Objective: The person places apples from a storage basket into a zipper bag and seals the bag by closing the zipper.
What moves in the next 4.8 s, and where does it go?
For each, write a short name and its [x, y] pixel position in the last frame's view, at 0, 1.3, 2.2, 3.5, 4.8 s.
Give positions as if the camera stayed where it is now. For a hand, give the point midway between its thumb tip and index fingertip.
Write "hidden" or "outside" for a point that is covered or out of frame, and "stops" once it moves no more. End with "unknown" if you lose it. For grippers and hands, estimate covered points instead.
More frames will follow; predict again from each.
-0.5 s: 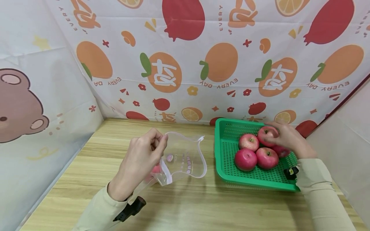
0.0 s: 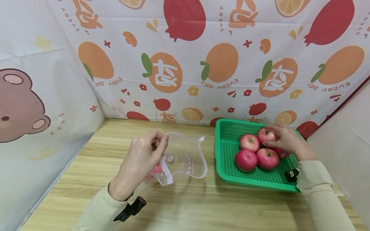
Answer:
pink-red apple: [268, 137] [267, 136] [266, 127] [257, 125] [236, 135]
right hand: [255, 136] [255, 135] [255, 128] [246, 130] [224, 139]

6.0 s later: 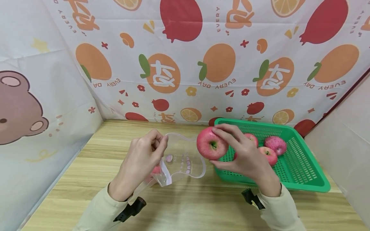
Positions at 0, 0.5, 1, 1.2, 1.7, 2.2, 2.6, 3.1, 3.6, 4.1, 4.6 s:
clear zipper bag: [176, 160] [175, 160] [173, 161] [172, 161] [170, 162] [169, 163] [168, 163] [167, 163] [174, 165] stops
pink-red apple: [212, 143] [204, 147] [196, 152] [194, 153] [188, 155] [186, 156] [184, 157] [181, 156] [168, 164] stops
right hand: [201, 147] [193, 152] [184, 157] [181, 158] [175, 160] [173, 162] [173, 163] [174, 161] [184, 151] [203, 139] [217, 130]

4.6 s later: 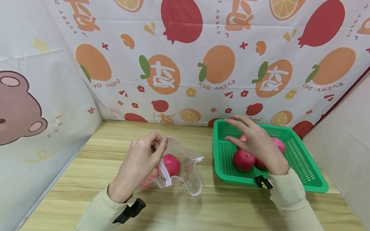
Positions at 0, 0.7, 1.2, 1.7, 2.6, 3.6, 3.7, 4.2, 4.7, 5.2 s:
clear zipper bag: [175, 166] [174, 167] [174, 166] [173, 162] [173, 156] stops
left hand: [156, 146] [155, 146] [154, 145] [151, 141] [149, 138] [150, 139] stops
right hand: [216, 131] [229, 126] [234, 126] [237, 128] [238, 133] [233, 138] stops

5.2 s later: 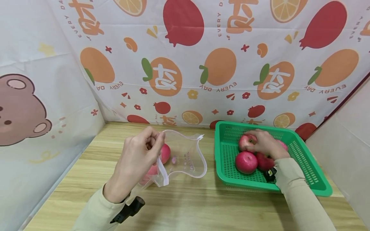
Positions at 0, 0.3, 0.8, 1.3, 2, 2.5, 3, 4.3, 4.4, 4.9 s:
pink-red apple: [247, 143] [247, 141] [247, 137] [247, 131] [245, 129] [243, 128] [242, 127] [238, 128] [237, 128] [230, 134]
right hand: [234, 141] [234, 139] [236, 136] [236, 130] [236, 129] [234, 129] [234, 128] [229, 131] [228, 132] [221, 139]

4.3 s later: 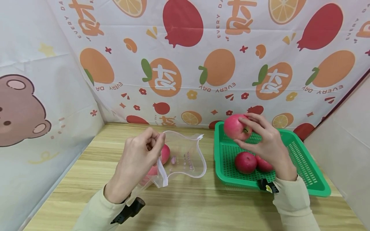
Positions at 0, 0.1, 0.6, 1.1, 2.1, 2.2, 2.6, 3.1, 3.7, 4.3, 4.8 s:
pink-red apple: [238, 128] [237, 128] [229, 134] [217, 141] [195, 153] [193, 155] [185, 162] [179, 168] [168, 169] stops
right hand: [228, 131] [228, 132] [221, 138] [209, 145] [185, 163] [183, 164] [175, 170] [168, 176] [169, 171] [190, 151] [207, 136]

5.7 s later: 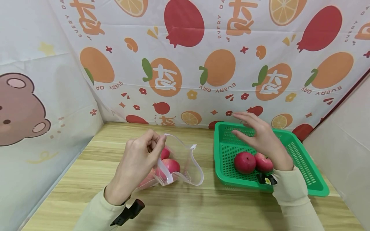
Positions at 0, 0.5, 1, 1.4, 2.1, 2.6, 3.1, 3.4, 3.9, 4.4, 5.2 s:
dark red apple: [245, 163] [245, 163] [245, 163] [245, 163] [242, 162] [242, 159] [240, 153] [237, 150] [237, 146] [240, 139] [243, 133]
right hand: [225, 126] [226, 140] [228, 143] [228, 150] [233, 162] [233, 162] [230, 157] [228, 153] [228, 149] [231, 141] [234, 136]

